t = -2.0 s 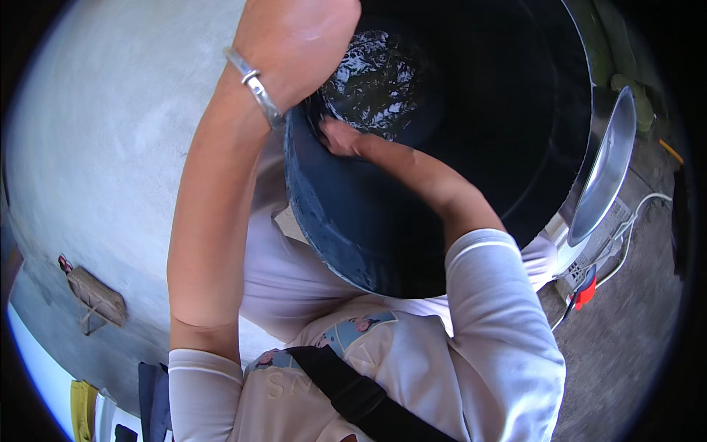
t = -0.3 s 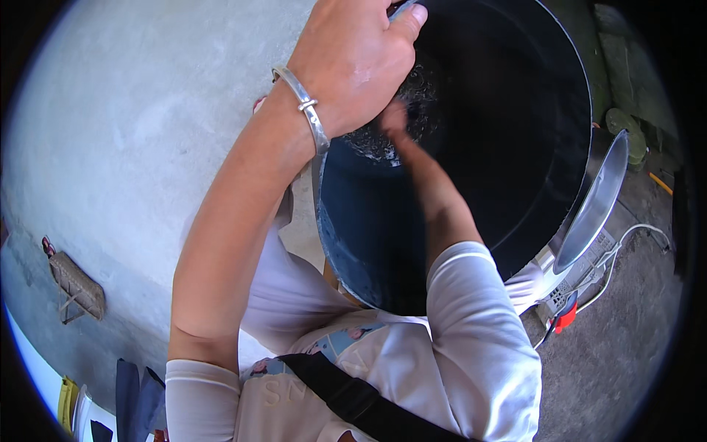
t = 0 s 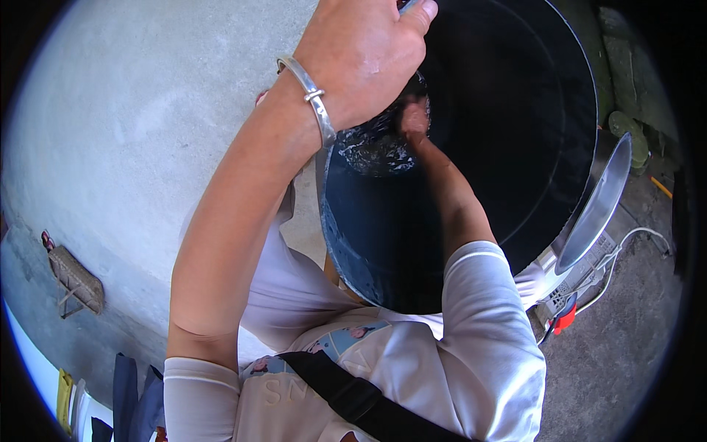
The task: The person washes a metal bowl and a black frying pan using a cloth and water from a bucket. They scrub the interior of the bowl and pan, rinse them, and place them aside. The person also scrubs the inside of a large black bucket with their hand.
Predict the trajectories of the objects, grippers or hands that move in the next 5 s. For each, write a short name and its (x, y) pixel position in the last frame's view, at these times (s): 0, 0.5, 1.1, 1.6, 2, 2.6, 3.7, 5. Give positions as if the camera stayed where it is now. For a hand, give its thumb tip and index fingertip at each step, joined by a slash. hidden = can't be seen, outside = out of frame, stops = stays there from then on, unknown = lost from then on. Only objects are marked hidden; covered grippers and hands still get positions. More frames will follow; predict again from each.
large black bucket: (453, 144) (451, 143) (462, 149) (462, 156) (455, 158) (459, 160) (458, 157) (504, 4)
dark scrubbing cloth: hidden hidden (354, 132) (355, 167) (363, 168) (352, 159) (355, 185) hidden
left hand: (435, 4)/outside (436, 1)/outside (442, 1)/outside (439, 4)/outside (431, 0)/outside outside outside (396, 23)/outside
right hand: (396, 112)/(401, 103) (376, 120)/(380, 107) (352, 133)/(351, 130) (350, 165)/(351, 162) (353, 172)/(359, 169) (342, 149)/(346, 159) (342, 188)/(356, 193) unknown

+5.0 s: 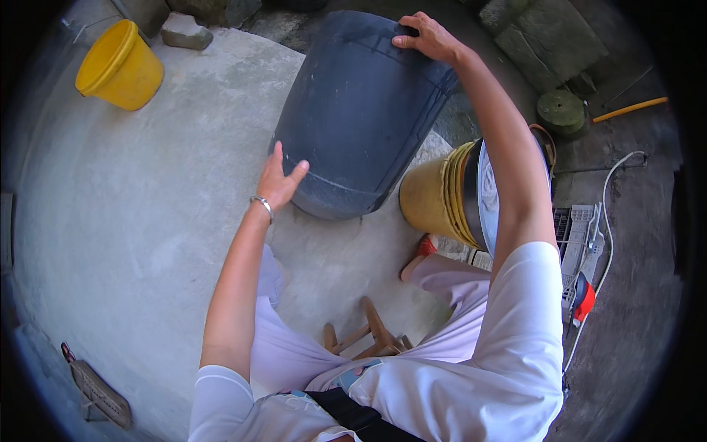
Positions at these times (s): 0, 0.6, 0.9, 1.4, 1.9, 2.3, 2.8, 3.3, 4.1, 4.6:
large black bucket: (360, 115) (372, 102) (380, 103) (383, 99) (385, 98) (382, 93) (383, 94) (386, 98) (382, 105) (321, 154)
dark scrubbing cloth: hidden hidden hidden (439, 72) (444, 74) (431, 75) (426, 65) (441, 70) (439, 61) (348, 245)
left hand: (307, 164)/(276, 144) (282, 160)/(302, 184) (302, 139)/(318, 163) (348, 114)/(355, 127) (375, 103)/(371, 97) (370, 121)/(367, 118) (366, 134)/(353, 146) (373, 138)/(352, 148) (319, 182)/(296, 182) (226, 182)/(233, 181)
right hand: (394, 42)/(401, 21) (418, 30)/(424, 21) (437, 41)/(445, 43) (429, 52)/(427, 52) (436, 57)/(428, 52) (422, 59)/(414, 53) (416, 44)/(426, 45) (432, 49)/(449, 44) (418, 47)/(435, 40) (346, 269)/(348, 264)

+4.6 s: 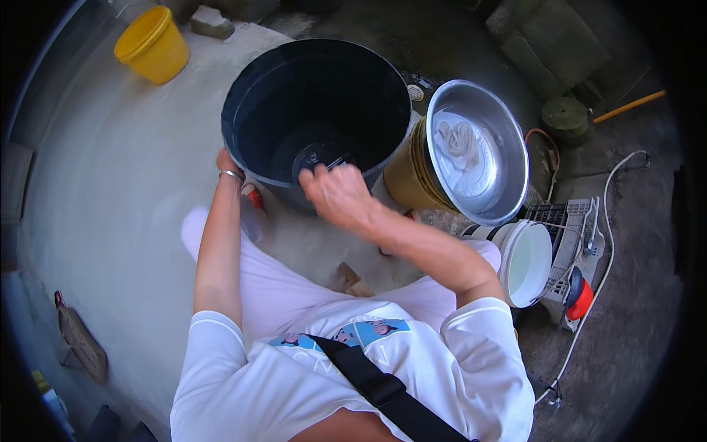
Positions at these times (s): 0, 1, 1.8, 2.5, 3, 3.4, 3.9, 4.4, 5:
large black bucket: (316, 122) (334, 146) (317, 142) (330, 103) (349, 108) (349, 107) (369, 110) (373, 116) (378, 119)
dark scrubbing cloth: (320, 168) (329, 129) (324, 169) (334, 172) (326, 195) (348, 163) (348, 171) (341, 184) (340, 188)
left hand: (230, 137)/(237, 139) (260, 125)/(244, 101) (289, 90)/(276, 73) (321, 81)/(317, 72) (339, 94)/(335, 74) (339, 94)/(338, 75) (355, 96)/(349, 78) stops
right hand: (317, 192)/(319, 184) (330, 103)/(332, 109) (327, 173)/(326, 161) (327, 178)/(324, 171) (324, 188)/(319, 182) (342, 171)/(340, 162) (343, 178)/(340, 169) (339, 190)/(332, 180) (343, 190)/(335, 187)

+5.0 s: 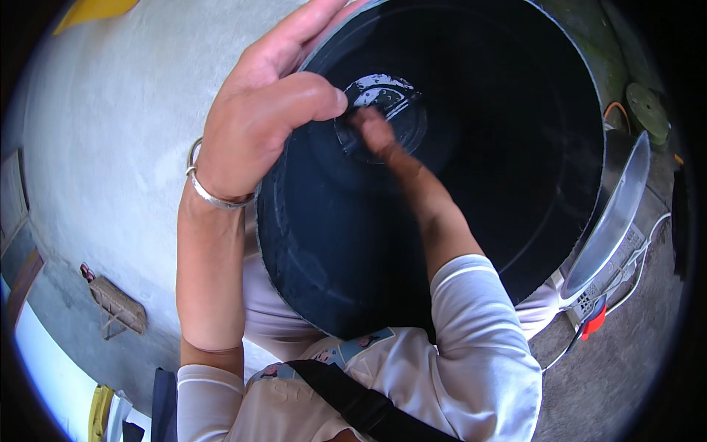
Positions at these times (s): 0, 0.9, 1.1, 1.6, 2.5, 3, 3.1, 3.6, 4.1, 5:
large black bucket: (431, 166) (420, 179) (392, 183) (381, 191) (349, 203) (361, 204) (365, 205) (360, 208) (365, 206) (358, 201)
dark scrubbing cloth: (360, 119) (369, 137) (394, 120) (373, 137) (354, 155) (386, 154) (390, 158) (366, 158) (361, 154) (414, 130)
left hand: (354, 101)/outside (322, 96)/outside (317, 116)/outside (294, 98)/outside (261, 102)/outside (299, 99)/(299, 105) (307, 91)/(306, 99) (308, 89)/(306, 93) (309, 85)/(298, 99) (303, 88)/(298, 102)
right hand: (364, 124)/(352, 117) (373, 140)/(364, 131) (388, 126)/(385, 119) (368, 138)/(367, 135) (353, 166)/(350, 159) (385, 162)/(377, 154) (375, 170)/(375, 161) (362, 173)/(360, 161) (360, 168)/(353, 153) (411, 143)/(409, 134)

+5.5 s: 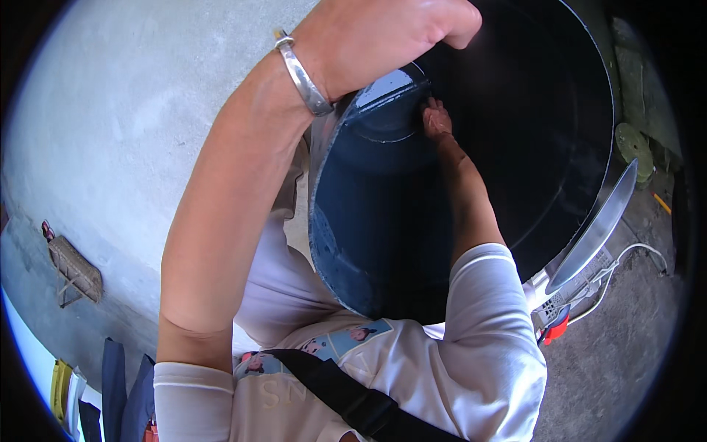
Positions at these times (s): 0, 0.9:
dark scrubbing cloth: (431, 108) (398, 116)
left hand: (447, 39)/(435, 46) (427, 33)/(434, 36)
right hand: (423, 116)/(422, 105) (387, 117)/(399, 107)

